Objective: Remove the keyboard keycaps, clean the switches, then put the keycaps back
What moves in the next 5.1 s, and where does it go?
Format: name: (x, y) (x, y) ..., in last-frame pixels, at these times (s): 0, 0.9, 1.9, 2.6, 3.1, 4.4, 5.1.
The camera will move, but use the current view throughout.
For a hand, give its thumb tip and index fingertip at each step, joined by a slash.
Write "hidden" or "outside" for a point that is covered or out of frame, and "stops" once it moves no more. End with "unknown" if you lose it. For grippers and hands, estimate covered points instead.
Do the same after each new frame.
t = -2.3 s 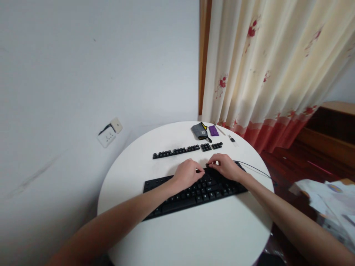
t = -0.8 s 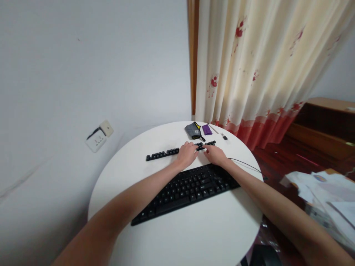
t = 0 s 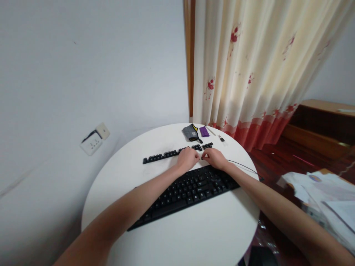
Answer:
black keycap: (202, 157) (211, 174) hidden hidden hidden hidden hidden
black keycap: hidden (205, 148) (205, 148) (204, 147) (204, 152) (221, 171) hidden
left hand: (198, 158)/(199, 159) (211, 177)/(210, 180) (201, 152)/(201, 152) (201, 149)/(201, 150) (210, 166)/(212, 166) (219, 176)/(216, 176) (211, 153)/(210, 152)
right hand: (204, 157)/(203, 158) (214, 175)/(212, 179) (208, 152)/(205, 149) (206, 149)/(205, 149) (205, 151)/(204, 152) (222, 171)/(221, 175) (219, 155)/(216, 154)

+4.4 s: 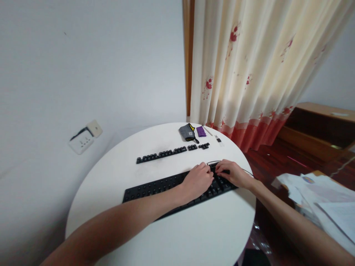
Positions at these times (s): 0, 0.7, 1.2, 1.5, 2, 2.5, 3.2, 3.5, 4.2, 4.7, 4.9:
black keycap: (207, 147) (207, 147) (210, 148) (210, 153) (225, 164) (225, 170) hidden hidden hidden hidden hidden
black keycap: (139, 163) (139, 163) (139, 163) (139, 163) (139, 163) (139, 163) (139, 163) (137, 165) (135, 170) (132, 175) (124, 190)
black keycap: hidden hidden hidden hidden hidden hidden (141, 163) (139, 164) (137, 165) (135, 178) (130, 191)
left hand: (214, 178)/(212, 178) (207, 154)/(206, 152) (206, 149)/(205, 150) (205, 148)/(206, 151) (222, 168)/(223, 170) (224, 172)/(222, 175) (214, 172)/(215, 168) (146, 155)/(148, 151) (137, 169)/(140, 163) (132, 174)/(135, 174) (124, 188)/(128, 189)
right hand: (217, 173)/(217, 177) (215, 157)/(212, 155) (210, 151)/(207, 149) (211, 152)/(210, 153) (225, 165)/(225, 167) (225, 170)/(223, 174) (225, 168)/(223, 170) (188, 159)/(184, 156) (143, 169)/(143, 164) (138, 179)/(138, 179) (133, 189)/(132, 191)

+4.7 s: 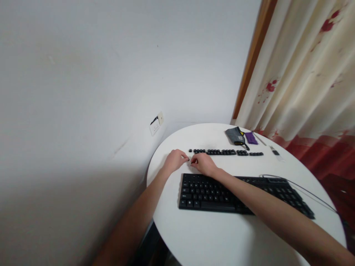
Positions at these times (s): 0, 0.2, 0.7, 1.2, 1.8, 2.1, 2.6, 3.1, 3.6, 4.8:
black keycap: (188, 160) (186, 170) (185, 179) hidden hidden hidden hidden hidden hidden hidden
black keycap: (192, 163) (191, 172) (190, 179) (190, 181) hidden hidden hidden hidden hidden hidden
black keycap: hidden hidden hidden hidden hidden hidden hidden (200, 154) (198, 165) (198, 180)
left hand: (188, 159)/(189, 160) (185, 169)/(187, 170) (186, 179)/(188, 181) (185, 181)/(188, 182) (190, 163)/(192, 164) (200, 152)/(201, 150) (198, 156)/(201, 153) (196, 155)/(198, 155) (194, 162)/(195, 163) (195, 182)/(198, 185)
right hand: (192, 165)/(191, 165) (190, 172)/(189, 173) (191, 180)/(189, 181) (190, 182)/(191, 186) (191, 181)/(192, 184) (194, 180)/(191, 181) (203, 164)/(201, 165) (201, 155)/(200, 155) (200, 166)/(198, 165) (200, 181)/(199, 184)

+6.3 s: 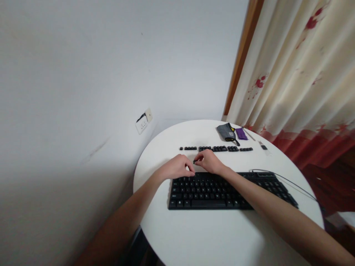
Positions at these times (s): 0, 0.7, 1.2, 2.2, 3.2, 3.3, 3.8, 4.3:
black keycap: (195, 160) (195, 179) hidden hidden hidden hidden hidden hidden
black keycap: (195, 162) (199, 178) (200, 178) hidden hidden hidden hidden hidden
black keycap: hidden (201, 151) (201, 151) hidden (201, 155) (201, 156) (203, 161) (205, 173)
black keycap: hidden (204, 151) (204, 151) hidden (207, 159) (211, 159) (215, 162) (212, 169)
left hand: (193, 174)/(195, 175) (195, 179)/(195, 181) (194, 181)/(194, 183) (203, 154)/(206, 151) (201, 155)/(203, 157) (203, 155)/(204, 158) (205, 159)/(209, 161) (203, 175)/(206, 173)
right hand: (196, 162)/(195, 162) (201, 179)/(199, 181) (202, 179)/(199, 182) (209, 166)/(207, 169) (207, 160)/(204, 160) (210, 159)/(207, 160) (215, 165)/(213, 162) (212, 171)/(210, 169)

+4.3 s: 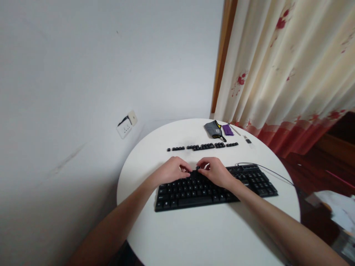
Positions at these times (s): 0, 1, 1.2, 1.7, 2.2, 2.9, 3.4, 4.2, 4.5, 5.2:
black keycap: (198, 168) (196, 176) (196, 176) hidden hidden hidden hidden hidden hidden hidden
black keycap: hidden hidden hidden (199, 150) (198, 149) (204, 164) (205, 173) (207, 176) hidden hidden
black keycap: hidden hidden hidden hidden hidden hidden hidden (206, 148) (206, 148) (207, 155)
left hand: (190, 176)/(193, 173) (191, 177)/(193, 180) (190, 178)/(192, 181) (193, 177)/(192, 180) (195, 150)/(196, 149) (199, 164)/(201, 166) (201, 173)/(202, 176) (203, 179)/(200, 184) (202, 158)/(202, 157) (198, 152)/(198, 155)
right hand: (199, 170)/(197, 169) (198, 177)/(195, 178) (198, 178)/(195, 179) (199, 177)/(198, 180) (200, 154)/(197, 149) (204, 164)/(202, 165) (206, 175)/(204, 175) (207, 179)/(207, 181) (208, 158)/(205, 153) (208, 156)/(206, 156)

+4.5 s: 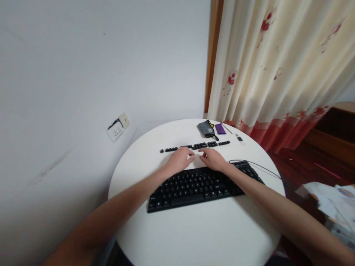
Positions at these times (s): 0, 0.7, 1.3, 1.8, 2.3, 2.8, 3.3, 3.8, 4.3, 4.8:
black keycap: (197, 148) (199, 155) (206, 167) (206, 172) (206, 174) hidden hidden hidden hidden hidden
black keycap: hidden hidden hidden (204, 146) (204, 146) (204, 146) (205, 150) (214, 157) (220, 168) (219, 171)
left hand: (194, 158)/(195, 157) (191, 152)/(191, 155) (196, 164)/(197, 163) (203, 175)/(203, 175) (204, 177)/(202, 180) (199, 148)/(200, 146) (199, 148)/(201, 149) (207, 158)/(208, 158) (209, 170)/(212, 173) (212, 175)/(212, 179)
right hand: (200, 158)/(198, 153) (200, 155)/(199, 156) (207, 169)/(205, 169) (207, 173)/(206, 175) (208, 176)/(208, 179) (208, 150)/(205, 145) (207, 149)/(206, 151) (215, 159)/(212, 159) (219, 169)/(215, 170) (218, 173)/(216, 175)

